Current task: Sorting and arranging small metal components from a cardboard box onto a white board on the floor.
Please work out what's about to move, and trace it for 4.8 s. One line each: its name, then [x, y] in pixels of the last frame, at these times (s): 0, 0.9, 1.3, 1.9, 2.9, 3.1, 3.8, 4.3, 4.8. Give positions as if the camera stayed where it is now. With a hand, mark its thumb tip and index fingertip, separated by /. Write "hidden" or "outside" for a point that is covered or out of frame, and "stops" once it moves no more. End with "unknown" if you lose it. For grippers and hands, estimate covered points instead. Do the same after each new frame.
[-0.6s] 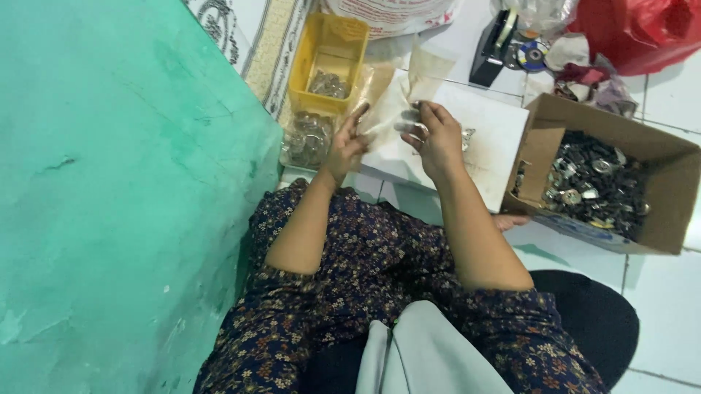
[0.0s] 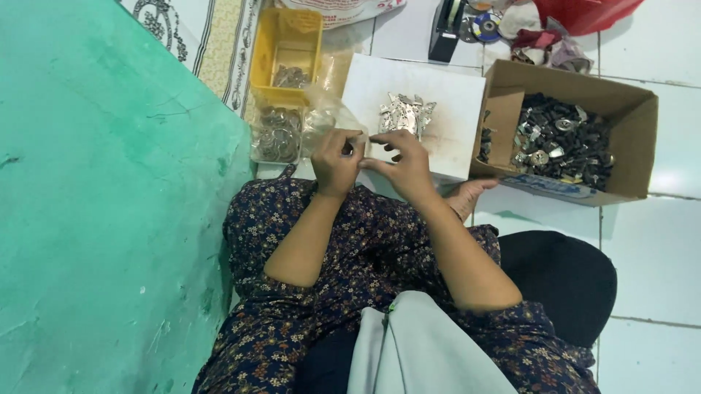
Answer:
small clear plastic bag: [333, 119] [374, 157] [378, 157] [390, 169] [383, 148] [372, 136] [374, 111] [376, 109] [384, 117]
left hand: [365, 135]/[361, 132] [387, 173]/[371, 147] [365, 162]/[360, 147] [388, 195]/[385, 171] [378, 170]/[388, 176] [364, 151]/[375, 151] [367, 126]/[369, 121] [375, 125]/[374, 121] [368, 124]/[373, 114]
right hand: [359, 161]/[372, 137] [391, 169]/[395, 164] [391, 160]/[399, 156] [409, 161]/[413, 136] [400, 163]/[410, 112] [400, 157]/[394, 113] [392, 136]/[409, 107] [412, 135]/[413, 100] [424, 129]/[422, 102]

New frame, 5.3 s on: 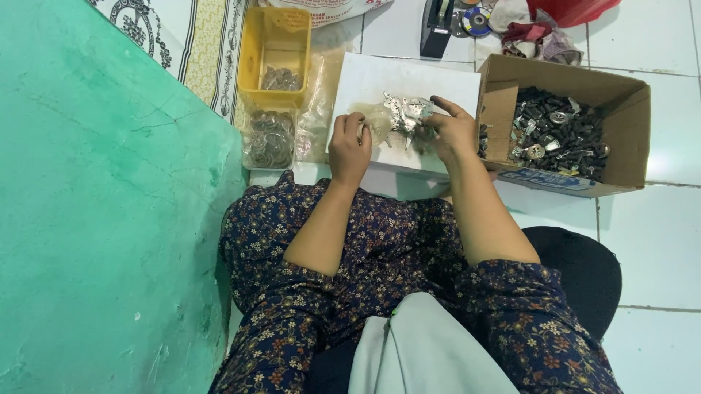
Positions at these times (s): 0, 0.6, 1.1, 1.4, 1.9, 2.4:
small clear plastic bag: [373, 118] [378, 122] [375, 118] [371, 127] [350, 102] [375, 120]
bunch of small silver metal pieces: [407, 115] [409, 120] [391, 120] [372, 120] hidden hidden
left hand: [363, 126]/[362, 120] [367, 124]/[363, 120] [372, 126]/[368, 125] [364, 122]/[363, 119] [340, 103]/[335, 103] [378, 122]/[372, 120]
right hand: [422, 120]/[433, 97] [413, 121]/[425, 94] [395, 132]/[389, 110] [382, 126]/[374, 114] [404, 125]/[411, 104] [408, 133]/[407, 116]

